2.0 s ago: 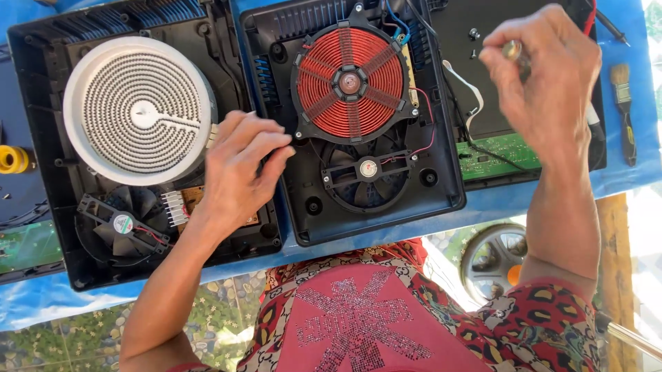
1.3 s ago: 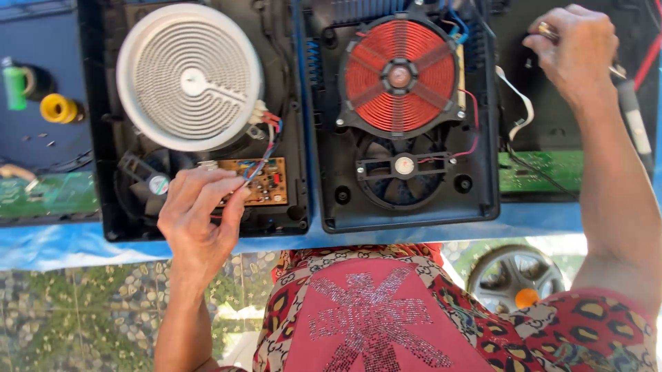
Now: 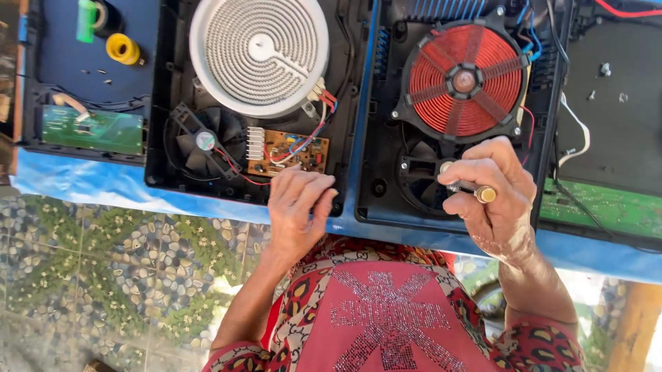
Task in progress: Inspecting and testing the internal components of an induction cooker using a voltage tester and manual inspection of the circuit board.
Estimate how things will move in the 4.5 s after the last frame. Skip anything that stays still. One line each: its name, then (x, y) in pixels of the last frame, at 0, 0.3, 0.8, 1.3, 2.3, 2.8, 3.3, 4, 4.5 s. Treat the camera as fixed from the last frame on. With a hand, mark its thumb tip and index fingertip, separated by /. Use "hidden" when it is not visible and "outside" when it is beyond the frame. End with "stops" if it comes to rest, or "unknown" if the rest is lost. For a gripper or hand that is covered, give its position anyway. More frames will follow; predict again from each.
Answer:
clear voltage tester screwdriver with brass cap: (463, 187) (444, 177) (408, 165) (357, 183) (256, 160) (253, 162) (252, 163) (233, 157) (198, 145)
left hand: (333, 190)/(333, 180) (273, 169)/(266, 157) (280, 173)/(269, 164) (254, 150)/(252, 148) (230, 191)/(240, 190) (233, 191)/(241, 185) (233, 191)/(241, 185) (229, 189)/(239, 183) (224, 165)/(221, 160)
right hand: (450, 204)/(443, 173) (436, 186)/(436, 177) (403, 173)/(404, 163) (353, 193)/(351, 185) (246, 168)/(243, 158) (244, 169)/(242, 160) (246, 167)/(243, 159) (230, 162)/(231, 155) (218, 177)/(213, 157)

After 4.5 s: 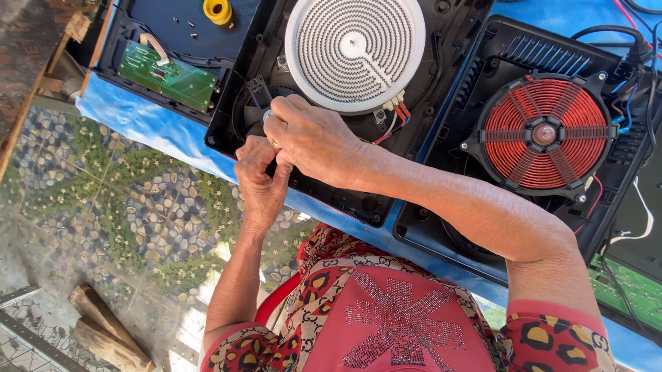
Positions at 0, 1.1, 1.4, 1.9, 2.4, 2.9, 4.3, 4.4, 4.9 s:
clear voltage tester screwdriver with brass cap: (271, 121) (269, 148) (271, 147) (277, 143) (282, 140) (284, 140) (299, 139) (302, 140) hidden
left hand: (289, 147)/(287, 141) (277, 146)/(272, 158) (294, 153)/(290, 148) (294, 146)/(290, 143) (297, 138)/(286, 148) (300, 143)/(292, 143) (289, 176)/(296, 176) (288, 174)/(293, 173) (299, 169)/(297, 165)
right hand: (277, 156)/(282, 137) (261, 155)/(269, 140) (264, 149)/(262, 140) (270, 146)/(269, 136) (272, 150)/(275, 133) (277, 141)/(260, 132) (297, 138)/(280, 131) (299, 137)/(281, 130) (298, 138)/(278, 126)

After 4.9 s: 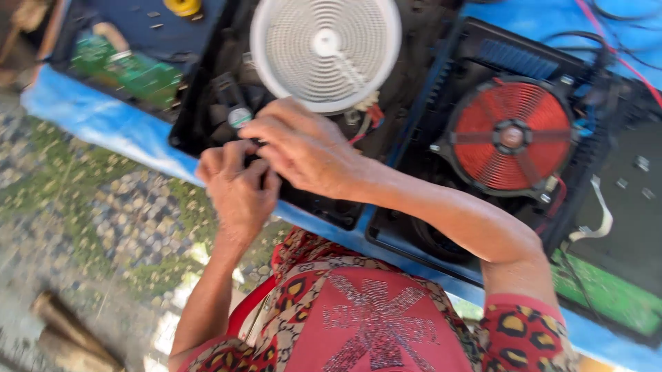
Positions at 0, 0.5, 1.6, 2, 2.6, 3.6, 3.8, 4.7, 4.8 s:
clear voltage tester screwdriver with brass cap: hidden hidden (308, 132) (370, 115) (394, 110) (447, 150) (479, 169) outside (640, 140)
black cooling fan with green and white sticker: (239, 118) (239, 118) (244, 117) (244, 117) (241, 115) (333, 139) (358, 133) (430, 118) (438, 112)
left hand: (268, 172)/(266, 168) (259, 162)/(255, 163) (263, 169)/(242, 135) (264, 164)/(250, 140) (254, 160)/(246, 141) (323, 180)/(326, 169) (343, 173)/(350, 161) (401, 142)/(398, 142) (405, 126)/(404, 136)
right hand: (260, 143)/(238, 131) (271, 146)/(252, 143) (315, 120)/(304, 105) (390, 96)/(385, 86) (426, 93)/(421, 74) (458, 136)/(469, 110) (470, 153)/(468, 124) outside outside

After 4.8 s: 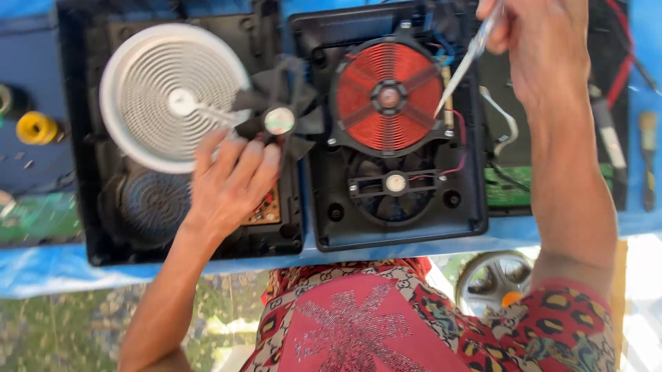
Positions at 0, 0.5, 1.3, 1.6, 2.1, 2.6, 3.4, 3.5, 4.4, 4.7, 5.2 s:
clear voltage tester screwdriver with brass cap: (476, 49) (324, 143) (187, 236) (196, 235) (193, 230) (192, 228) (192, 221) (192, 220) (245, 189) (253, 178) (241, 174)
left hand: (267, 144)/(272, 152) (263, 142)/(268, 144) (186, 228)/(190, 222) (194, 228)/(193, 229) (200, 221)/(198, 222) (207, 221)/(201, 221) (196, 219)/(196, 220) (197, 219)/(194, 221) (31, 161)/(34, 159) (45, 148)/(42, 148) (2, 160)/(19, 153)
right hand: (505, 4)/(489, 13) (323, 113)/(309, 40) (192, 239)/(157, 225) (197, 236)/(161, 228) (192, 236)/(157, 225) (188, 232)/(156, 220) (193, 222)/(163, 210) (194, 222)/(163, 210) (241, 187)/(224, 166) (253, 174)/(240, 148) (246, 174)/(232, 142)

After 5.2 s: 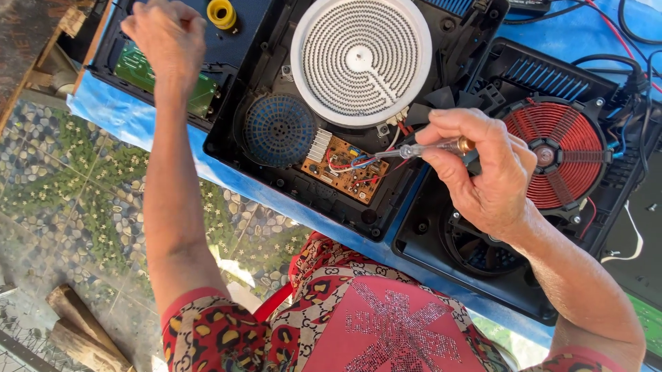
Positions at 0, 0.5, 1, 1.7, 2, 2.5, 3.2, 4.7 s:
clear voltage tester screwdriver with brass cap: (424, 149) (366, 188) (402, 191) (398, 194) (399, 190) (385, 191) (362, 193) (364, 191)
left hand: (184, 23)/(197, 24) (321, 176)/(319, 170) (305, 150)/(307, 151) (327, 155)/(328, 158) (331, 160)/(331, 162) (374, 199)/(370, 195) (362, 184)/(348, 192) (365, 187)/(347, 202)
right hand: (428, 151)/(440, 118) (364, 193)/(356, 169) (394, 194)/(388, 173) (390, 197)/(385, 174) (393, 192)/(388, 170) (372, 194)/(374, 175) (357, 192)/(344, 178) (351, 194)/(347, 177)

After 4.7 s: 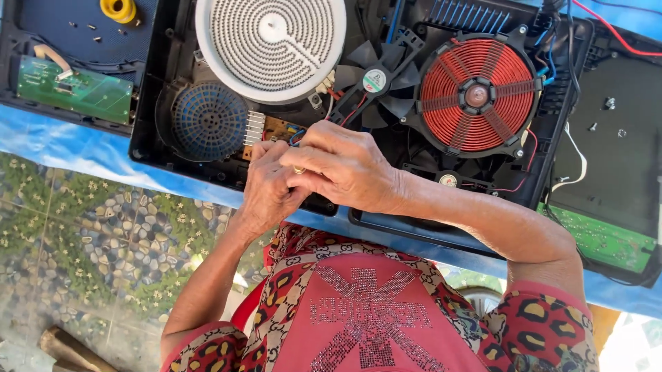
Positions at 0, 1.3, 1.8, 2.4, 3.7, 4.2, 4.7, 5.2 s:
clear voltage tester screwdriver with brass cap: (299, 169) (302, 176) (301, 186) (301, 184) hidden (296, 184) (302, 173) hidden
left hand: (309, 165)/(296, 184) (311, 168)/(295, 188) (312, 167)/(300, 186) (317, 170)/(305, 182) (319, 175)/(298, 188) (312, 177)/(300, 186) (311, 179)/(306, 179) (307, 173)/(304, 180)
right hand: (286, 174)/(277, 158) (286, 181)/(283, 167) (288, 192)/(280, 176) (287, 192)/(280, 175) (292, 184)/(276, 171) (283, 191)/(289, 178) (299, 200)/(284, 176) (298, 199)/(287, 186)

